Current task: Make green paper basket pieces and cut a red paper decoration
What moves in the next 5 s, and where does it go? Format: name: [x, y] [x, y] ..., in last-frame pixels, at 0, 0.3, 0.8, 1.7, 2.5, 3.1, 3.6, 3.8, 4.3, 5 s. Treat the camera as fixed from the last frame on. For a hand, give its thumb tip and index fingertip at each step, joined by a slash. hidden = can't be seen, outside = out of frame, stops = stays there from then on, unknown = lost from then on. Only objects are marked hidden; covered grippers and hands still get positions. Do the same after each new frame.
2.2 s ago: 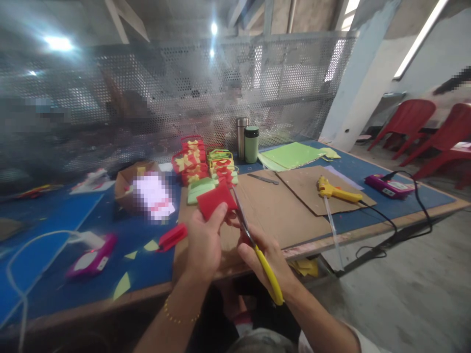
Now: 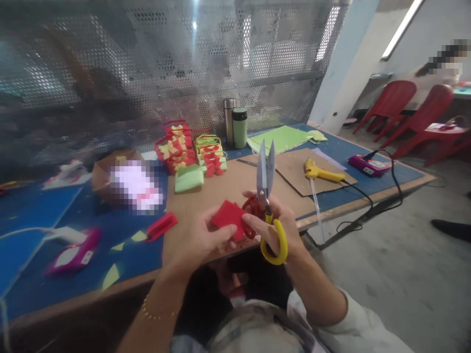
folded red paper: [229, 218] [229, 207] [215, 210] [226, 218] [229, 222] stops
scissors with red and yellow handles: [266, 208] [265, 210] [265, 241] [264, 252] [268, 253] stops
left hand: [239, 225]/[237, 221] [229, 213]/[227, 215] [210, 214]/[209, 226] [224, 221]/[219, 233] [226, 225]/[224, 235] [225, 226]/[221, 237] [223, 225]/[221, 232] [223, 224]/[221, 233] [225, 225]/[223, 235] [227, 226]/[226, 233]
right hand: [242, 214]/[243, 197] [238, 214]/[243, 197] [256, 251]/[242, 240] [252, 262]/[244, 259] [259, 269]/[244, 257] [256, 267]/[244, 255] [256, 266]/[245, 256] [257, 264]/[251, 262] [259, 266]/[248, 259] [259, 265]/[247, 258]

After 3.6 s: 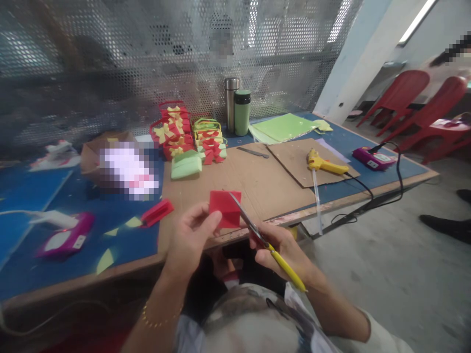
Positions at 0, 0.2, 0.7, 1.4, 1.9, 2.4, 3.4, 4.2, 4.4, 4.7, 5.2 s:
folded red paper: [225, 210] [225, 209] [227, 210] [228, 210] [228, 212] [228, 212] [224, 213] [225, 214] [226, 215] [226, 213] [213, 199]
scissors with red and yellow handles: [265, 242] [266, 241] [266, 243] [267, 243] [266, 244] [265, 244] [262, 244] [261, 245] [262, 245] [262, 246] [267, 209]
left hand: [220, 214]/[218, 222] [221, 213]/[218, 222] [223, 214]/[220, 224] [225, 215]/[223, 222] [225, 215]/[225, 221] [224, 216]/[224, 225] [220, 217]/[218, 227] [221, 217]/[219, 228] [222, 217]/[220, 227] [224, 216]/[221, 224] [215, 202]/[211, 205]
right hand: [253, 257]/[241, 245] [255, 255]/[248, 251] [257, 257]/[244, 248] [256, 255]/[244, 247] [254, 256]/[243, 245] [251, 257]/[240, 238] [250, 256]/[241, 243] [249, 258]/[237, 240] [250, 258]/[238, 242] [248, 255]/[237, 241] [252, 210]/[253, 207]

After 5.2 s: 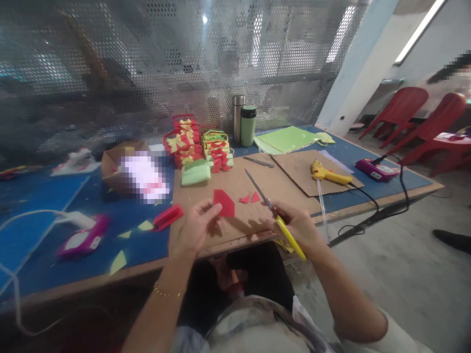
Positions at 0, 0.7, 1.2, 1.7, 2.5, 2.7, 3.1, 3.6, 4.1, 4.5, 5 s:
folded red paper: [224, 204] [221, 173] [216, 182] [219, 186] [217, 194] [214, 188] [219, 185] [227, 180] [230, 178] [229, 180] [217, 180]
scissors with red and yellow handles: [275, 215] [276, 192] stops
left hand: [226, 206]/[221, 210] [224, 176]/[219, 180] [210, 168]/[219, 176] [213, 173]/[219, 181] [219, 187]/[219, 190] [216, 181]/[217, 183] [213, 176]/[216, 174] [216, 185]/[221, 173] [222, 193]/[226, 170] [224, 190]/[227, 169] [213, 175]/[212, 177]
right hand: [260, 216]/[260, 214] [245, 175]/[243, 178] [225, 184]/[228, 191] [225, 183]/[232, 191] [224, 182]/[234, 193] [222, 182]/[225, 191] [223, 184]/[230, 192] [231, 173]/[237, 184] [235, 170]/[241, 182] [232, 172]/[239, 182] [227, 174]/[231, 188]

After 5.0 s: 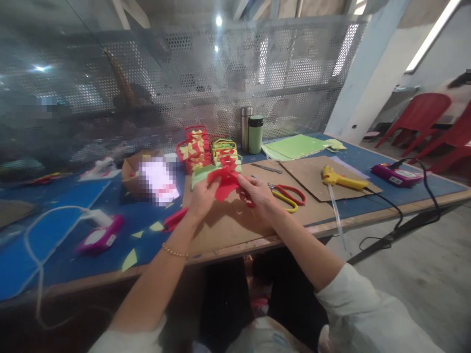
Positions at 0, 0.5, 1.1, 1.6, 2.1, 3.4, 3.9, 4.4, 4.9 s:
folded red paper: [225, 181] [216, 179] [210, 177] [209, 174] [211, 178] [219, 197] [220, 182] [220, 181] [199, 164]
scissors with red and yellow handles: [284, 194] [284, 194] [284, 194] [284, 194] [284, 194] [284, 194] [284, 194] [272, 192] [263, 193]
small red paper scraps: [250, 204] [250, 204] [250, 204] [250, 204] [255, 208] [135, 141] hidden hidden hidden
left hand: [222, 177]/[221, 180] [221, 177]/[211, 170] [215, 175]/[207, 171] [212, 173]/[205, 166] [214, 176]/[209, 171] [212, 175]/[212, 174] [222, 180]/[218, 181] [222, 181]/[216, 187] [201, 163]/[199, 174]
right hand: [235, 175]/[239, 189] [227, 184]/[233, 195] [252, 203]/[256, 204] [255, 194]/[254, 199] [259, 212]/[252, 211] [133, 135]/[132, 140] [203, 120]/[212, 125] [274, 195]/[275, 193] [252, 193]/[249, 188]

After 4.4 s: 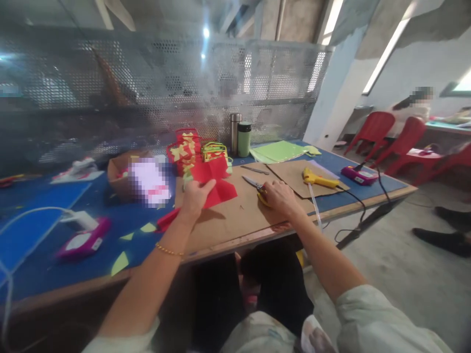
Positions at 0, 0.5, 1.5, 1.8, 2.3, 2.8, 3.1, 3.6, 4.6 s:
folded red paper: [214, 181] [195, 165] [189, 169] [189, 169] [189, 169] [177, 164] stops
scissors with red and yellow handles: [262, 192] [255, 191] [237, 194] [238, 195] [239, 196] [242, 199] [235, 198] stops
left hand: [216, 181]/[211, 187] [197, 163]/[194, 174] [192, 169]/[189, 178] [192, 168]/[190, 180] [192, 169]/[187, 184] [180, 163]/[179, 177] [181, 163]/[181, 176] [182, 164]/[179, 181] [184, 165]/[181, 180]
right hand: [263, 194]/[264, 193] [246, 191]/[242, 187] [224, 201]/[228, 199] [224, 201]/[228, 200] [225, 201]/[231, 202] [232, 206]/[239, 206] [223, 204]/[230, 204] stops

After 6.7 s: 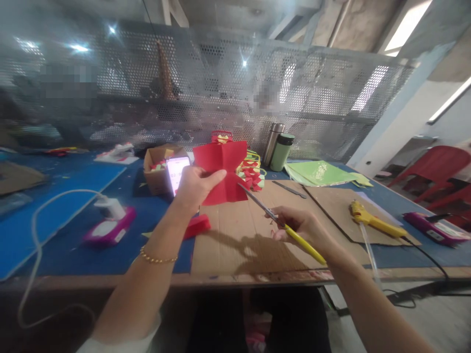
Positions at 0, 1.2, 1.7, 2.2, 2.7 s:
folded red paper: [222, 173] [231, 181] [232, 184] stops
scissors with red and yellow handles: [280, 222] [281, 227] [281, 228] [281, 229] [283, 231]
left hand: [229, 175]/[221, 181] [233, 184]/[229, 190] [236, 187]/[234, 191] [237, 190]/[232, 194] [236, 191]/[231, 193]

